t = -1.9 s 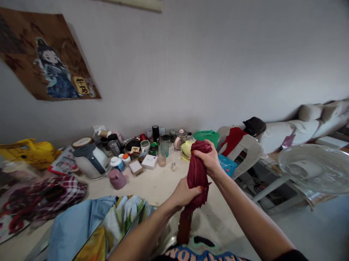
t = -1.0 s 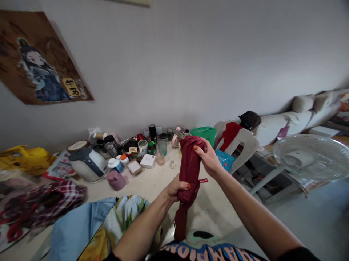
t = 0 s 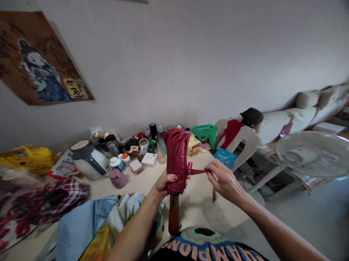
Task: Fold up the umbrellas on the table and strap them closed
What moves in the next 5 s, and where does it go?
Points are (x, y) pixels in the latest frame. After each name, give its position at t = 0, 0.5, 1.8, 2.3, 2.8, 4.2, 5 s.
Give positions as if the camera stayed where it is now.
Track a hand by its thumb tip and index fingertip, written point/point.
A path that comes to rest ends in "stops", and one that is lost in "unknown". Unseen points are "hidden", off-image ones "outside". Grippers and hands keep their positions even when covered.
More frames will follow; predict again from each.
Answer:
burgundy folding umbrella with wooden handle: (176, 176) (186, 186) (188, 191) (195, 197) (184, 196) (173, 177) (177, 177)
left hand: (176, 179)/(186, 171) (188, 192)/(195, 184) (184, 205)/(196, 196) (193, 217)/(194, 173) (184, 210)/(187, 177) (179, 175)/(181, 168) (185, 179)/(181, 169)
right hand: (208, 172)/(203, 173) (196, 168)/(200, 176) (196, 193)/(195, 190) (201, 193)/(199, 184) unknown

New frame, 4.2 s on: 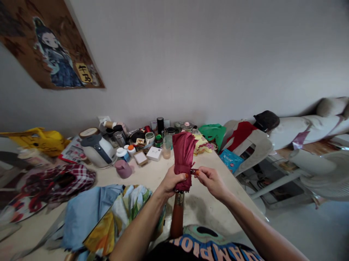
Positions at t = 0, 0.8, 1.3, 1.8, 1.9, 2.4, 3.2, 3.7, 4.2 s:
burgundy folding umbrella with wooden handle: (182, 176) (187, 177) (187, 179) (182, 173) (181, 170) (194, 184) (196, 187) (204, 187) (228, 183)
left hand: (189, 176)/(190, 167) (195, 180)/(191, 169) (195, 182)/(192, 172) (188, 171)/(186, 165) (188, 170)/(182, 162) (174, 153)/(177, 154) (177, 161)/(186, 157) (190, 159)/(191, 160) (172, 184)/(172, 182)
right hand: (195, 171)/(201, 181) (196, 173)/(200, 183) (194, 174)/(199, 184) (188, 179)/(190, 172) (185, 191)/(189, 169) (203, 203)/(197, 185) (207, 210)/(201, 200) (207, 205)/(205, 188) (228, 191)/(228, 186)

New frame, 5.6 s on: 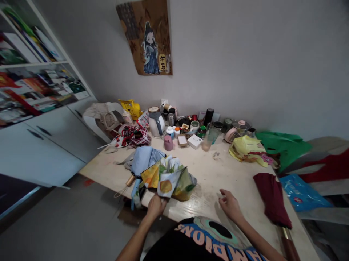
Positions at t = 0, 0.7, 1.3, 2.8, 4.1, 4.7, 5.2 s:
yellow floral folding umbrella with white handle: (166, 180) (204, 155) (205, 167) (218, 184) (223, 197) (223, 188) (222, 190)
left hand: (166, 200)/(163, 197) (198, 161)/(201, 167) (217, 153)/(220, 157) (218, 160)/(214, 162) (233, 180)/(236, 166) (205, 157)/(207, 161) (203, 174)/(205, 174)

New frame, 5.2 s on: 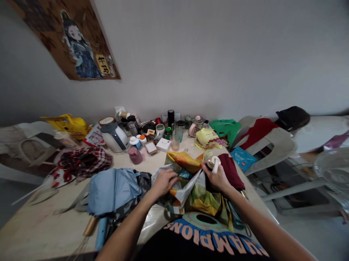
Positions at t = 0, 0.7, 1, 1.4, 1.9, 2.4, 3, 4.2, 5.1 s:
yellow floral folding umbrella with white handle: (196, 185) (197, 189) (196, 188) (197, 188) (195, 193) (198, 196) (200, 191) (199, 195) (198, 181)
left hand: (177, 178)/(178, 177) (182, 166)/(185, 166) (174, 169)/(175, 166) (193, 173)/(196, 174) (190, 175)/(192, 170) (200, 182)/(201, 164) (200, 170)/(200, 170) (206, 178)/(204, 175) (205, 200)/(199, 196)

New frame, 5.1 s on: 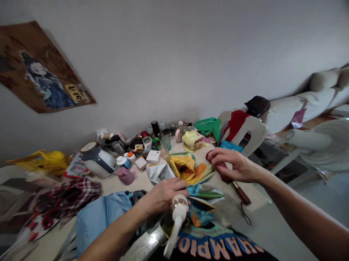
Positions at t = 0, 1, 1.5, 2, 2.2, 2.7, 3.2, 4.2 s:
yellow floral folding umbrella with white handle: (181, 185) (173, 187) (172, 184) (169, 178) (172, 180) (167, 174) (170, 173) (170, 173)
left hand: (189, 201)/(185, 199) (177, 179)/(175, 178) (170, 165)/(167, 165) (169, 158)/(168, 157) (170, 157)/(169, 157) (167, 152)/(164, 150) (167, 153)/(164, 152) (169, 152)/(167, 152)
right hand: (215, 167)/(211, 170) (204, 178)/(196, 176) (205, 182)/(201, 178) (197, 187)/(192, 184) (196, 189)/(189, 183) (181, 196)/(178, 185) (192, 174)/(191, 176) (179, 205)/(174, 199)

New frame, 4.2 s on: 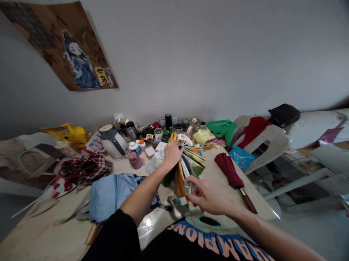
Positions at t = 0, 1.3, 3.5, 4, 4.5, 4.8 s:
yellow floral folding umbrella with white handle: (183, 165) (172, 171) (191, 173) (198, 167) (193, 166) (193, 163)
left hand: (183, 145)/(180, 145) (176, 159)/(173, 162) (203, 191)/(205, 185) (163, 164)/(162, 159) (164, 167)/(172, 161) (163, 175)/(178, 165)
right hand: (189, 197)/(184, 190) (219, 168)/(212, 164) (197, 169)/(201, 181) (205, 171)/(208, 179) (206, 172)/(212, 179) (208, 172)/(214, 179)

